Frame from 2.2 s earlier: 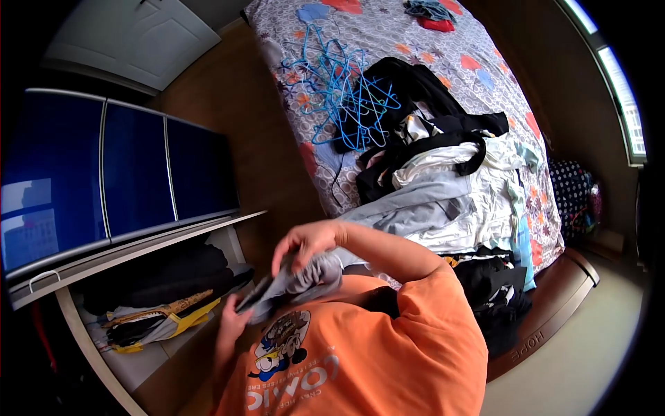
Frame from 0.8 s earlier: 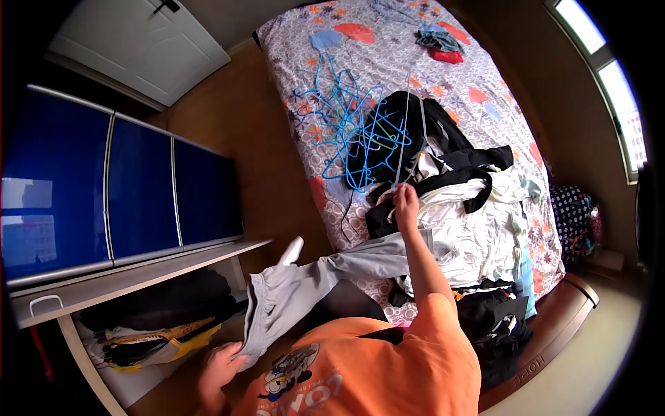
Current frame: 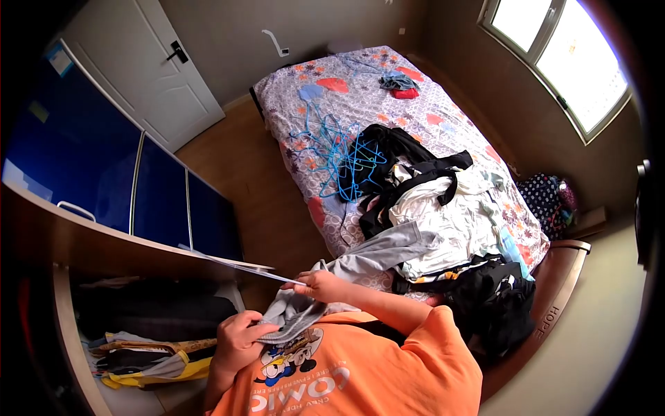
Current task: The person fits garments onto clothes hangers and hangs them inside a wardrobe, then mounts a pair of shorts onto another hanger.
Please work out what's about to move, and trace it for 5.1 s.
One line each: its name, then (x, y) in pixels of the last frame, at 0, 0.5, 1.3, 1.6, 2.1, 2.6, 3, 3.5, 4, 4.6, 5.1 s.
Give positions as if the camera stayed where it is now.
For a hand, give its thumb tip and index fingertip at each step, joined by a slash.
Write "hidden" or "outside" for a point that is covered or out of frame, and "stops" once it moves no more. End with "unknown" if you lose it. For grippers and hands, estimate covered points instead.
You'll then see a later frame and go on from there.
light gray sweatpants: (327, 270) (274, 316) (249, 345) (265, 338) (264, 329) (213, 357) (239, 335) (245, 323) (236, 310) (221, 312) (225, 313)
white wire hanger: (241, 266) (214, 285) (220, 256) (291, 216) (278, 220) (197, 279) (247, 251) (301, 234) (279, 219) (289, 228) (276, 290)
left hand: (263, 334)/(274, 327) (188, 344)/(184, 334) (176, 369)/(180, 343) (226, 356)/(226, 342) (222, 326)/(219, 323) (141, 390)/(123, 361) (183, 330)/(179, 319) (188, 318)/(195, 311) (186, 301)/(196, 295) (193, 307)/(194, 292) (196, 313)/(195, 294)
right hand: (294, 290)/(287, 288) (273, 329)/(268, 325) (271, 328)/(280, 325) (286, 312)/(287, 309) (291, 318)/(297, 309) (260, 370)/(261, 354) (277, 323)/(283, 315) (310, 283)/(315, 287) (317, 276)/(317, 277) (329, 272)/(322, 263) (305, 286)/(311, 283)

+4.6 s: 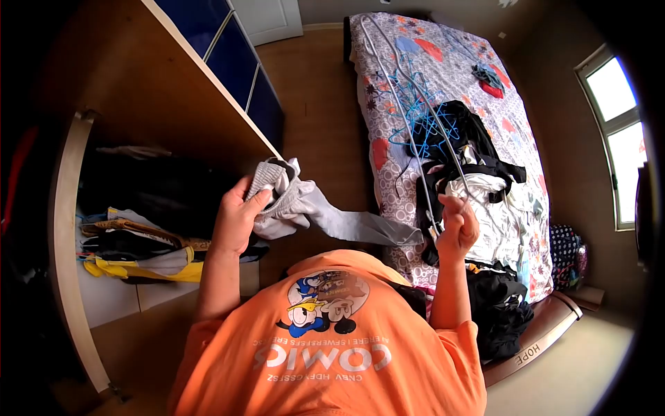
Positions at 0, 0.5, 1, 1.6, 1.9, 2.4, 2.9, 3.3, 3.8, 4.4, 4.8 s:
light gray sweatpants: (301, 208) (305, 211) (311, 215) (307, 216) (311, 211) (328, 210) (308, 212) (303, 218) (321, 206) (322, 205) (316, 203)
white wire hanger: (428, 146) (394, 202) (383, 202) (388, 202) (360, 202) (367, 188) (372, 151) (330, 148) (304, 164) (299, 169) (314, 170)
left hand: (268, 191)/(272, 174) (267, 200)/(272, 177) (277, 205)/(279, 192) (278, 208)/(284, 199) (290, 206)/(289, 194) (300, 201)/(300, 192) (275, 194)/(274, 178) (248, 195)/(249, 179) (230, 206)/(235, 191) (221, 208)/(228, 193) (228, 206)/(237, 192)
right hand: (455, 204)/(443, 194) (439, 207)/(430, 208) (396, 202)/(404, 201) (404, 198)/(405, 199) (369, 195)/(369, 197) (370, 174)/(378, 157) (325, 222)/(317, 203) (348, 216)/(347, 209) (389, 187)/(398, 179) (405, 187)/(415, 176) (391, 179)/(397, 169)

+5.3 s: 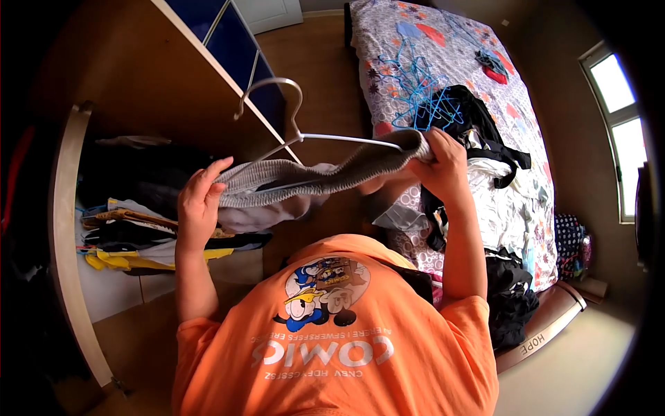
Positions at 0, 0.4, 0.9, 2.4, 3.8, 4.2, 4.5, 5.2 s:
light gray sweatpants: (317, 184) (319, 181) (323, 176) (297, 176) (260, 179) (285, 176) (302, 182) (323, 197)
white wire hanger: (303, 152) (300, 151) (308, 148) (256, 145) (213, 164) (247, 150) (291, 139) (353, 154)
left hand: (223, 181)/(227, 163) (215, 161)/(215, 150) (200, 199)/(230, 139) (205, 186)/(193, 180) (186, 200)/(167, 188) (200, 197)/(172, 182) (196, 197)/(183, 182) (203, 201)/(205, 183)
right hand: (402, 162)/(419, 141) (407, 173)/(436, 165) (415, 169)/(432, 161) (368, 150)/(381, 121) (326, 146)/(339, 124) (366, 143)/(378, 122) (403, 150)/(412, 132) (445, 170)/(453, 156)

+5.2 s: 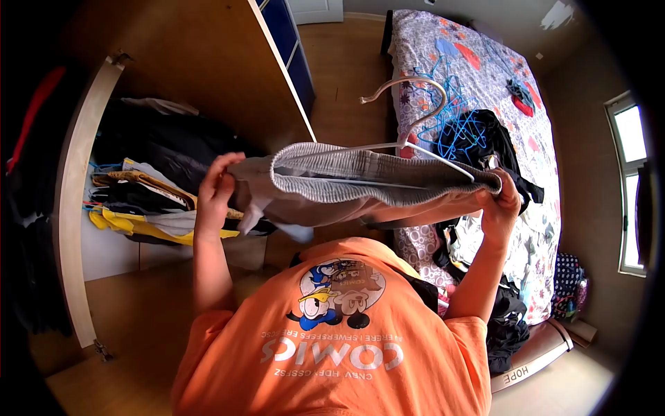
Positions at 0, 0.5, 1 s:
light gray sweatpants: (359, 192) (372, 193) (369, 189)
left hand: (233, 175)/(237, 157) (275, 176)/(267, 157) (262, 177)/(260, 166)

